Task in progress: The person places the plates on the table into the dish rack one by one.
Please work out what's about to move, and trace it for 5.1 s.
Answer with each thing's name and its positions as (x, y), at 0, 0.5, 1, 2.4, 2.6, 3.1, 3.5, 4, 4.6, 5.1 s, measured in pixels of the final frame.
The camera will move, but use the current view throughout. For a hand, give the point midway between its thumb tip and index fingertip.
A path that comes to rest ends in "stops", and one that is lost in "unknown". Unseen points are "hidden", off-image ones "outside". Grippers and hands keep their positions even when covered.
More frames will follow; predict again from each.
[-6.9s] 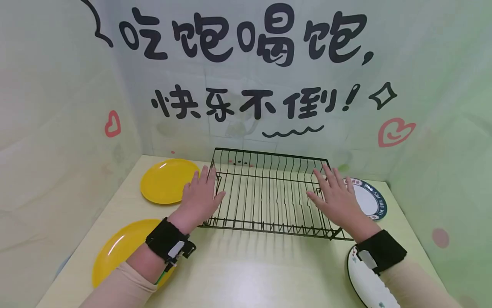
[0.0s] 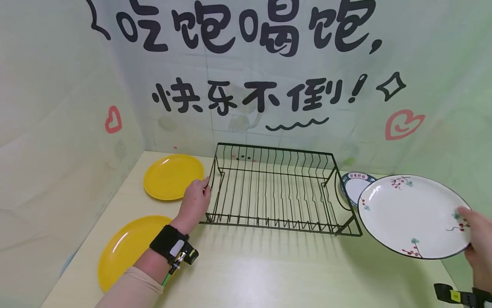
white plate with floral pattern: hidden (394, 195) (366, 179) (338, 185) (338, 185) stops

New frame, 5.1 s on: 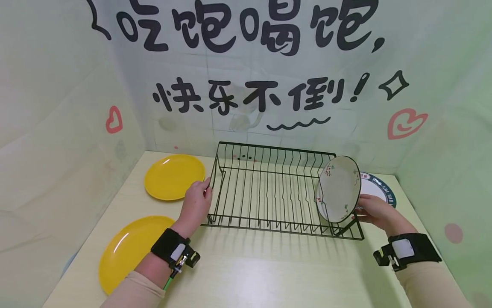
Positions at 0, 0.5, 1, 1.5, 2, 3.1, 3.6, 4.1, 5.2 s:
large yellow plate: (139, 252) (139, 252) (139, 252) (139, 252) (139, 252) (139, 252) (143, 257) (142, 257) (148, 242)
left hand: (210, 181) (210, 182) (210, 182) (206, 182) (184, 194) (122, 236) (119, 242) (115, 238) (116, 227)

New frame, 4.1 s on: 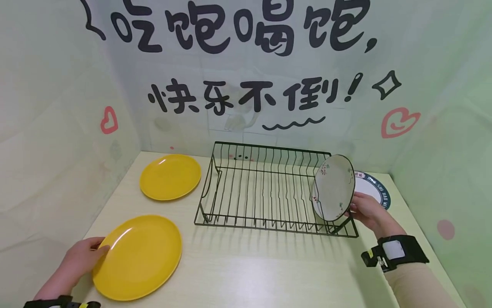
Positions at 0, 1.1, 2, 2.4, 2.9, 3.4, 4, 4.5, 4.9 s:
large yellow plate: (138, 258) (144, 243) (155, 231) (175, 226) (199, 224) (220, 225) (236, 228) stops
left hand: (111, 240) (112, 229) (123, 213) (141, 205) (165, 200) (186, 197) (201, 199) stops
right hand: (335, 193) (335, 193) (335, 194) (335, 193) (335, 194) (335, 194) (335, 194) (337, 191) (372, 178)

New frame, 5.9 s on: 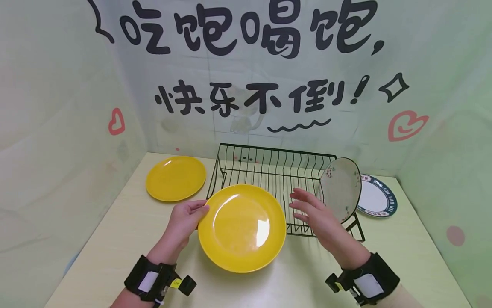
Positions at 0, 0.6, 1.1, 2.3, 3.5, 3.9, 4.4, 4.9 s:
large yellow plate: (242, 228) (244, 224) (248, 220) (262, 215) (275, 211) (302, 187) (319, 158) (326, 162)
left hand: (208, 201) (208, 200) (210, 198) (205, 182) (209, 186) stops
right hand: (288, 193) (275, 207) (275, 208) (290, 206) (303, 203) (326, 183) (342, 151) (342, 144)

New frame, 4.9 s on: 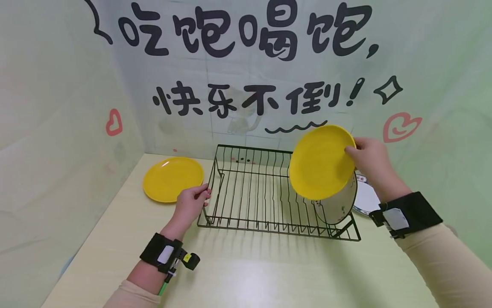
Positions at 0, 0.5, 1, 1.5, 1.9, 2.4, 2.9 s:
large yellow plate: (323, 163) (331, 177) (325, 183) (321, 187) (320, 189) (317, 192) (318, 193)
right hand: (338, 145) (333, 156) (328, 161) (325, 166) (324, 169) (324, 173) (325, 173)

